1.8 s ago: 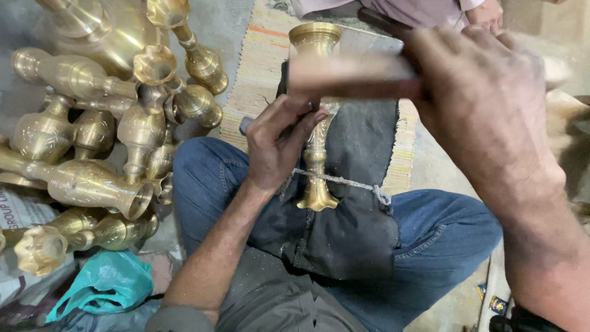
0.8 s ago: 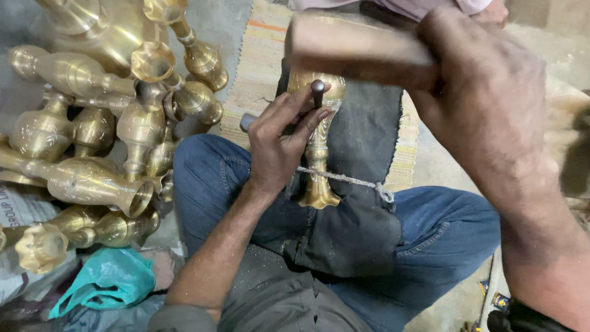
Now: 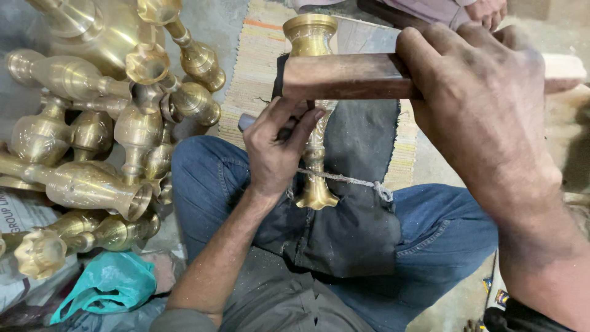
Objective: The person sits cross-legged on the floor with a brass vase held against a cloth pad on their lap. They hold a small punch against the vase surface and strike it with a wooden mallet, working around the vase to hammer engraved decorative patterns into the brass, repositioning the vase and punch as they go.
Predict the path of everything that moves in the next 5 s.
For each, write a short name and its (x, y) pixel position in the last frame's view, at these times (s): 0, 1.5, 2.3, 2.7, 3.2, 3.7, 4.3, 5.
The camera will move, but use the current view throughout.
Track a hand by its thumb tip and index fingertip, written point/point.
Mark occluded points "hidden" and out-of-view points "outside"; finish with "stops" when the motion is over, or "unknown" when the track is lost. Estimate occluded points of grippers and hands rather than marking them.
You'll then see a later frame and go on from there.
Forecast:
wooden mallet: (419, 76) (417, 86) (420, 97) (409, 84) (422, 99) (414, 98) (413, 58) (354, 46)
small metal punch: (311, 106) hidden hidden (314, 113) hidden hidden (295, 117) (327, 95)
engraved brass vase: (315, 120) (315, 120) (315, 120) (315, 120) (315, 120) (315, 120) (315, 120) (305, 108)
left hand: (319, 112)/(310, 91) (316, 119)/(309, 105) (318, 123)/(309, 108) (320, 126)/(311, 103) (320, 129)/(315, 114) (321, 125)/(315, 107) (302, 121)/(292, 102) (332, 119)/(332, 87)
right hand: (411, 76)/(415, 60) (411, 85)/(419, 66) (422, 85)/(426, 78) (403, 100)/(421, 63) (422, 97)/(428, 83) (423, 98)/(436, 91) (376, 88)/(418, 38) (334, 83)/(349, 36)

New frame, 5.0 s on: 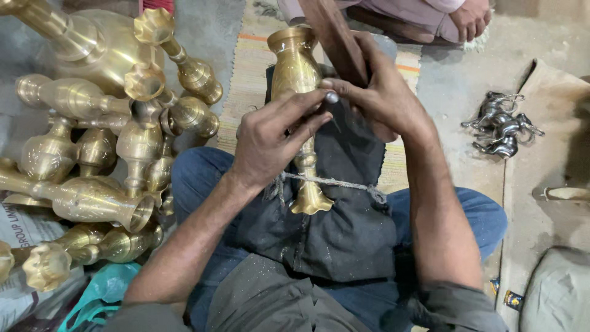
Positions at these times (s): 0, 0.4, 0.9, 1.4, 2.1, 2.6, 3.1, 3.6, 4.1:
wooden mallet: (346, 53) (394, 73) (389, 92) (395, 87) (388, 95) (397, 82) (407, 70) (387, 89) (413, 70)
left hand: (327, 124)/(325, 94) (322, 123)/(323, 96) (319, 124)/(316, 106) (324, 120)/(323, 89) (321, 128)/(319, 107) (324, 123)/(324, 91) (321, 128)/(323, 97) stops
right hand: (328, 89)/(340, 44) (393, 87)/(407, 61) (392, 98)/(405, 85) (396, 91)/(418, 85) (397, 98)/(406, 84) (393, 91)/(414, 86) (387, 94)/(417, 88) (392, 96)/(406, 88) (389, 89)/(410, 59)

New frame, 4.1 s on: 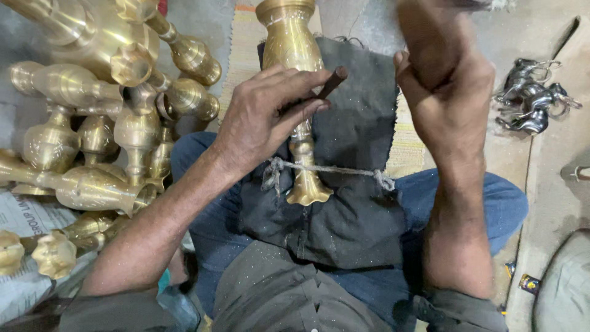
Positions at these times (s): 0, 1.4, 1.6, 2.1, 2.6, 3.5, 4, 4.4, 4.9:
wooden mallet: (429, 37) (395, 76) (395, 61) (393, 89) (403, 79) (319, 40) (337, 22) (371, 16) (381, 16)
small metal punch: (329, 86) (317, 105) (322, 99) (322, 104) (321, 108) (238, 91) (297, 86) (302, 82) (303, 75)
engraved brass vase: (297, 100) (297, 100) (297, 100) (297, 100) (297, 100) (306, 97) stops
left hand: (323, 112)/(326, 77) (318, 121)/(321, 97) (315, 121)/(324, 88) (311, 127)/(319, 106) (311, 129)/(320, 99) (254, 98)/(239, 79) (308, 99)/(296, 72) (314, 96)/(305, 69) (314, 93)/(305, 65)
right hand: (401, 61)/(425, 24) (409, 81)/(414, 63) (404, 77)/(419, 54) (403, 78)/(408, 69) (410, 78)/(420, 68) (312, 90)/outside (320, 78)/outside (384, 37)/outside (401, 27)/(411, 1)

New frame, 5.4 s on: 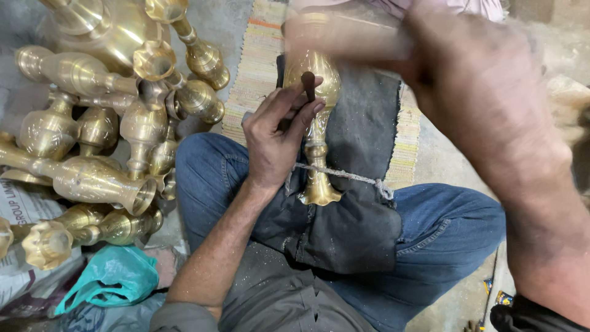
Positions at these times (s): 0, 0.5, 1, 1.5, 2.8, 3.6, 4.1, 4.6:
wooden mallet: (392, 46) (416, 64) (393, 42) (397, 38) (384, 77) (397, 77) (398, 86) (399, 91)
small metal punch: (310, 89) (310, 98) (307, 92) (308, 96) (309, 102) (313, 103) (316, 113) (315, 115)
left hand: (318, 107)/(309, 79) (318, 106)/(308, 93) (318, 109)/(309, 83) (317, 114)/(310, 89) (315, 117)/(303, 95) (319, 119)/(310, 97) (321, 121)/(311, 103) (320, 125)/(313, 103)
right hand: (413, 57)/(423, 38) (408, 63)/(413, 38) (402, 63)/(409, 31) (407, 62)/(415, 27) (408, 85)/(415, 72) (410, 84)/(420, 68) (404, 89)/(427, 79) (422, 95)/(433, 82)

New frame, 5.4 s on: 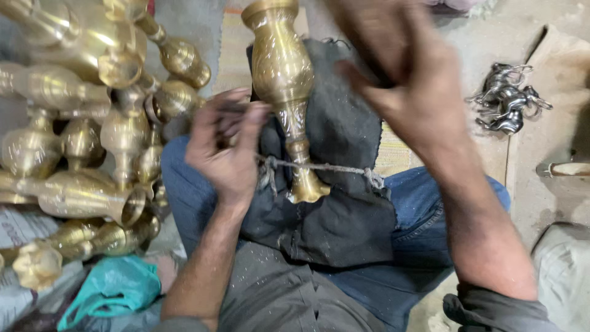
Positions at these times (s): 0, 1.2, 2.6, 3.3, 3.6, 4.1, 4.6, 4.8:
wooden mallet: (383, 41) (386, 39) (396, 41) (378, 60) (399, 34) (397, 39) (379, 67) (381, 69)
small metal punch: (242, 108) (308, 83) (314, 74) (314, 81) (315, 80) (313, 82) (308, 93) (303, 95)
left hand: (255, 107)/(240, 91) (310, 105)/(308, 76) (315, 99)/(311, 66) (313, 106)/(309, 83) (313, 105)/(314, 72) (311, 108)/(310, 78) (305, 117)/(304, 92) (301, 113)/(300, 90)
right hand: (344, 76)/(379, 7) (375, 49)/(402, 17) (382, 68)/(403, 59) (384, 69)/(402, 53) (378, 59)/(407, 62) (373, 69)/(401, 70) (382, 68)/(399, 55) (387, 78)/(402, 63)

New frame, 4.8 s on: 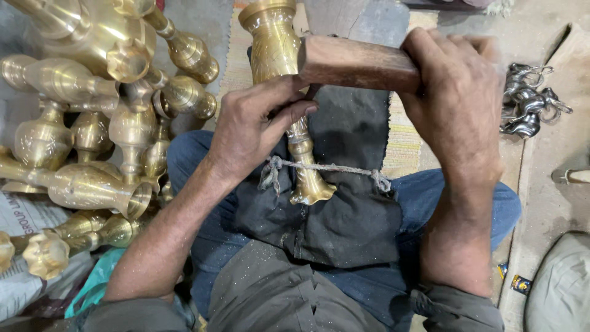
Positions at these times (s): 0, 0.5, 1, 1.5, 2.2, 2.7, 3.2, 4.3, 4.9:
wooden mallet: (392, 68) (391, 67) (407, 43) (417, 45) (372, 74) (338, 1) outside (415, 44) (393, 75)
small metal punch: (311, 93) (313, 93) (312, 95) (311, 106) (339, 155) (356, 188) (362, 210) (331, 91) hidden
engraved brass vase: (289, 97) (289, 97) (289, 97) (289, 97) (289, 97) (298, 94) (333, 97) (317, 100) (317, 100)
left hand: (308, 111)/(308, 87) (306, 115)/(307, 83) (304, 115)/(310, 85) (301, 126)/(310, 97) (302, 128)/(311, 110) (361, 194)/(360, 178) (351, 208)/(368, 197) (332, 114)/(336, 84) (328, 112)/(330, 85)
right hand: (398, 77)/(414, 63) (400, 67)/(417, 60) (380, 58)/(413, 62) (379, 68)/(413, 31) (394, 82)/(400, 61) (308, 26)/(317, 12) (382, 39)/outside (411, 63)/(430, 25) (409, 67)/(419, 50)

